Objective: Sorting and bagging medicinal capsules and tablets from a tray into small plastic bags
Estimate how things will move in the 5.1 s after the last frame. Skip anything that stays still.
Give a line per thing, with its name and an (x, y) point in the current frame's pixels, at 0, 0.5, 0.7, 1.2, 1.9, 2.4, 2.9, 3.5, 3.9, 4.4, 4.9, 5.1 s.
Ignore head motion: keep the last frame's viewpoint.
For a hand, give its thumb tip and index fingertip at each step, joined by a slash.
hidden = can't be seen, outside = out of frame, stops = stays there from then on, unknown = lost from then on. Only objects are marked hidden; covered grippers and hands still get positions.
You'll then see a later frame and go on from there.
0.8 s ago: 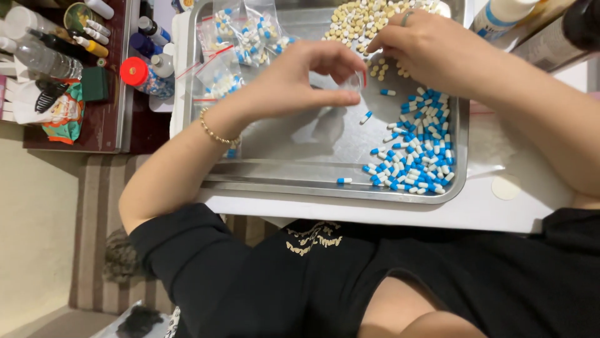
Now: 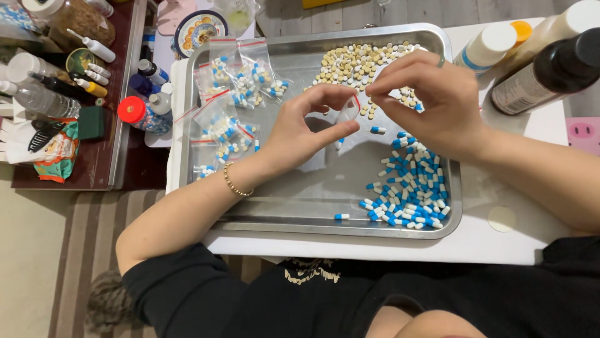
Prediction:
small clear zip bag with red seal: (348, 113) (344, 105) (347, 109) (342, 99) (346, 106) (348, 123) (336, 93) (339, 100) (344, 116) (345, 120) (346, 118) (345, 110)
left hand: (356, 126)/(355, 97) (355, 121)/(350, 88) (357, 126)/(353, 89) (350, 113)/(346, 84) (353, 119)/(350, 92) (359, 133)/(358, 103) (343, 107)/(338, 81) (347, 112)/(342, 85) (356, 128)/(353, 99) (357, 130)/(354, 100) (356, 128)/(355, 99) (354, 125)/(348, 91)
right hand: (371, 94)/(372, 91) (374, 92)/(382, 90) (370, 97)/(372, 97) (377, 92)/(366, 85) (377, 98)/(362, 88) (362, 119)/(352, 114) (378, 105)/(368, 101) (380, 103)/(370, 99) (364, 106)/(363, 104) (364, 111)/(354, 109) (359, 111)/(352, 104) (366, 103)/(355, 91)

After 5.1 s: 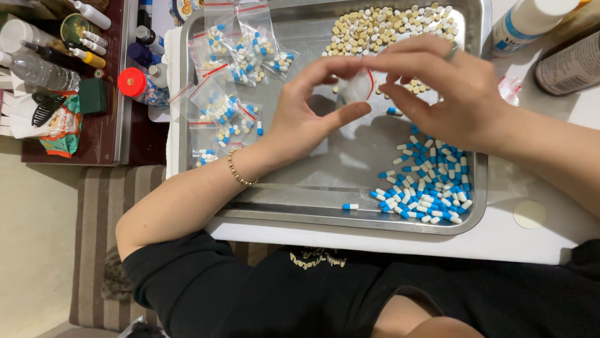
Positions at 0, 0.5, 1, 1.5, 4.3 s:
small clear zip bag with red seal: (357, 88) (342, 86) (336, 81) (345, 84) (351, 89)
left hand: (367, 107)/(362, 66) (369, 102)/(359, 62) (365, 95)/(349, 55) (366, 100)/(353, 61) (365, 102)/(364, 65)
right hand: (383, 80)/(371, 67) (380, 86)/(383, 26) (397, 73)/(374, 35) (396, 84)/(372, 52) unknown

